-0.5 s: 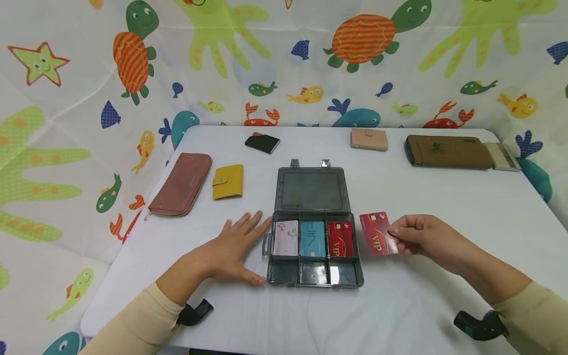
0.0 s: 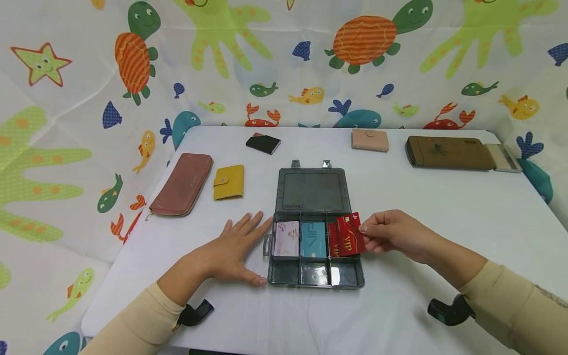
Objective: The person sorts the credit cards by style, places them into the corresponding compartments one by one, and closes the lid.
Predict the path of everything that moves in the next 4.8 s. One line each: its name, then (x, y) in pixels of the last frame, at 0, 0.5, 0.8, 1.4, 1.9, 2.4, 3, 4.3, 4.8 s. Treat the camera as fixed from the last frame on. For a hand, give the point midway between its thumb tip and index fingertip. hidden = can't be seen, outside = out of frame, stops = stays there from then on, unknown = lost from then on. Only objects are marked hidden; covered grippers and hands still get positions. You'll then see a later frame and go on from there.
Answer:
gray translucent compartment box with hinged lid: (314, 230) (314, 230) (314, 230) (314, 230) (314, 230) (314, 229) (314, 219) (316, 247) (314, 248)
right hand: (358, 233) (348, 235) (348, 236) (352, 210) (347, 189) (345, 186) (346, 184) (354, 266) (347, 275)

